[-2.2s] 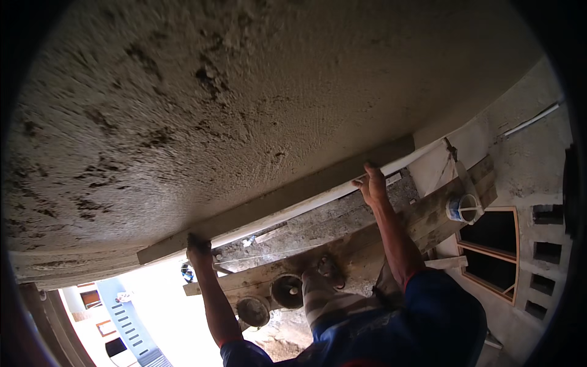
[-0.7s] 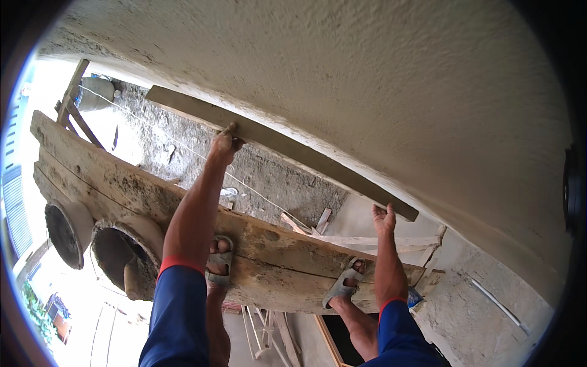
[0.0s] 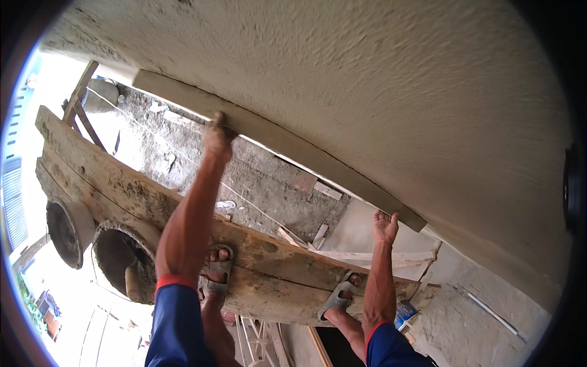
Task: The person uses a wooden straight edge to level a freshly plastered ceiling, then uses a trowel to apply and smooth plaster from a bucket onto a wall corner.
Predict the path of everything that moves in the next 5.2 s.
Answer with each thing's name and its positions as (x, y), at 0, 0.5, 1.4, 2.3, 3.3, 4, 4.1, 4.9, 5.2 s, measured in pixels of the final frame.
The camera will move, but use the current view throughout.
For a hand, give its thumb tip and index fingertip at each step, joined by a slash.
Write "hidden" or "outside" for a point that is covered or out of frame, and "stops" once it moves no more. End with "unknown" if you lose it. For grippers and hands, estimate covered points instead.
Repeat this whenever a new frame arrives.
long wooden straight edge: (293, 150) (392, 48) hidden hidden hidden hidden hidden hidden hidden
left hand: (218, 112)/(226, 111) (95, 30)/(119, 25) unknown
right hand: (397, 212)/(391, 205) (460, 233)/(452, 221) unknown

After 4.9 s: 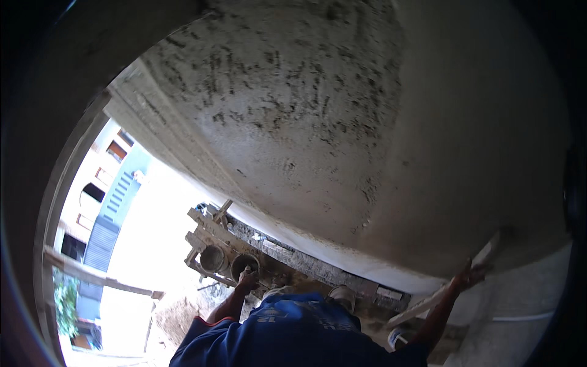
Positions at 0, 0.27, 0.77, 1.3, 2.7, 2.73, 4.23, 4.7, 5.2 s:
long wooden straight edge: (445, 292) (450, 293) (455, 278) (434, 288) stops
left hand: (256, 271)/(257, 274) (268, 282)/(269, 282) (269, 286)/(270, 288) (260, 285)/(260, 282) (300, 335)/(298, 334) (303, 336)/(302, 336) (289, 318)/(291, 318) (295, 319)/(297, 317) (299, 301)/(299, 301)
right hand: (470, 258)/(488, 264) (474, 259)/(492, 267) (461, 277)/(481, 291) (388, 290)/(398, 286) (406, 293)/(410, 290) (409, 291)/(414, 287) (406, 303)/(411, 297) (416, 317)/(415, 317) (415, 325)/(411, 326)

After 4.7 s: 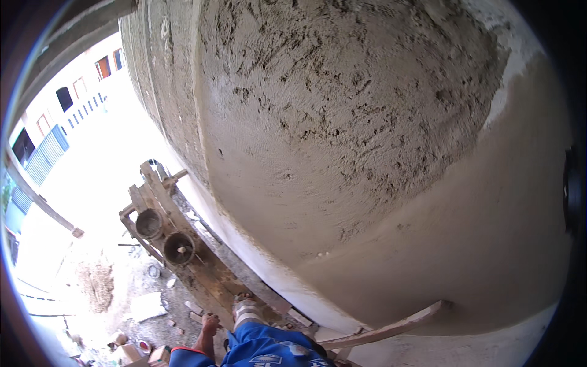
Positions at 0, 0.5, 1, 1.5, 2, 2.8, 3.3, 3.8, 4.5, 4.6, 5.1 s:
blue and white water pail: hidden hidden outside (322, 365) outside (330, 352) (293, 294) (248, 275) (223, 269) (218, 269) (189, 261)
left hand: (215, 314)/(217, 313) (225, 299)/(223, 298) (214, 273)/(211, 270) (196, 277)/(192, 278) (198, 278)/(198, 271) (253, 302)/(249, 295) (284, 313)/(281, 303) (251, 296)/(243, 289) (231, 295)/(226, 293) (226, 293)/(223, 291) (194, 279)/(189, 273)
right hand: (335, 347)/(334, 347) (332, 354)/(327, 354) outside outside outside (319, 361)/(326, 359) (296, 311)/(300, 310) (253, 302)/(253, 296) (245, 271)/(242, 250) (241, 269)/(235, 248) (219, 263)/(210, 247)

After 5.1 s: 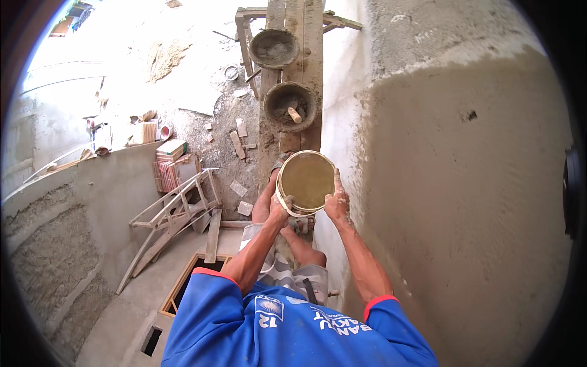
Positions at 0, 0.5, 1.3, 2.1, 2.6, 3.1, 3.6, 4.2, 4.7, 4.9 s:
blue and white water pail: (306, 182) (307, 157) (313, 150) (315, 156) (330, 146) (347, 108) (337, 56) (330, 37) stops
left hand: (290, 197)/(289, 181) (292, 169)/(292, 161) (300, 153)/(301, 150) (299, 159)/(300, 151) (320, 151)/(303, 134) (278, 168)/(266, 160) (227, 243)/(221, 240) (240, 225)/(236, 225) (277, 166)/(273, 164) (273, 173)/(270, 169)
right hand: (332, 196)/(340, 169) (330, 165)/(336, 140) (336, 152)/(339, 132) (338, 159)/(343, 139) (348, 163)/(358, 152) (356, 123)/(354, 121) (341, 64)/(340, 62) (333, 44)/(331, 44) (296, 118)/(301, 115) (314, 125)/(313, 117)

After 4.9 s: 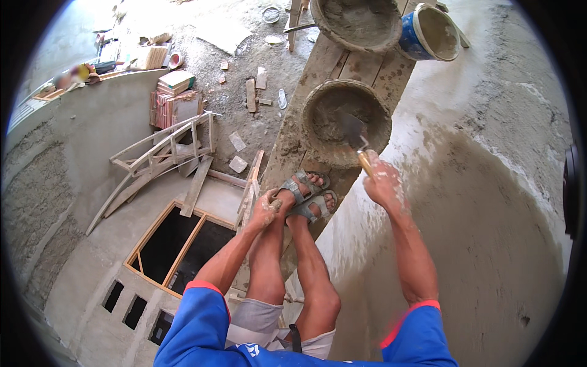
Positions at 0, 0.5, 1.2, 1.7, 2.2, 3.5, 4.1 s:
wooden-handled trowel: (360, 145) (325, 195) (318, 162) (314, 155) (317, 175) (379, 119) (359, 147)
left hand: (280, 202)/(277, 190) (281, 184)/(270, 167) (305, 163)/(279, 149) unknown
right hand: (369, 177)/(371, 159) (332, 223)/(335, 205) (329, 183)/(331, 169) (334, 182)/(335, 167) (328, 193)/(326, 180) (387, 135)/(384, 123) (364, 160)/(365, 158)

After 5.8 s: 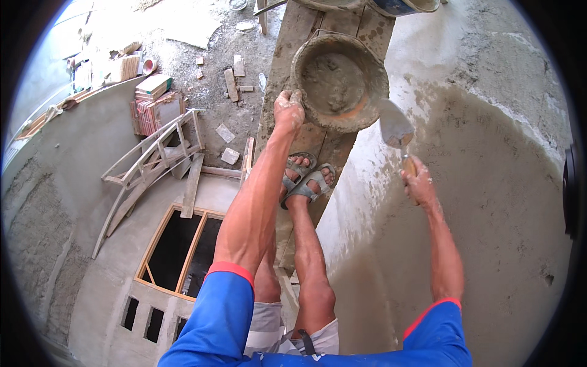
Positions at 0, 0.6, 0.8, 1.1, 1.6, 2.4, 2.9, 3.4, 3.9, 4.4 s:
wooden-handled trowel: (401, 139) (362, 110) (367, 110) (374, 146) (350, 105) (370, 59) (327, 104) (333, 74) (355, 62) (353, 101)
mortar-caked bucket: (339, 83) (337, 90) (335, 93) stops
left hand: (296, 91)/(296, 91) (300, 110)/(300, 110) (293, 113)/(288, 109) (299, 119)/(291, 113) (290, 111)/(274, 100) (310, 156)/(296, 138) (312, 145)/(293, 120) (318, 140)/(296, 121) (317, 122)/(307, 112) (314, 120)/(305, 105)
right hand: (403, 172)/(408, 157) (361, 149)/(366, 134) (374, 151)/(377, 132) (381, 158)/(382, 158) (350, 141)/(348, 128) (381, 90)/(387, 80) (369, 110)/(361, 103) (363, 101)/(360, 98) (371, 84)/(363, 76) (368, 111)/(369, 109)

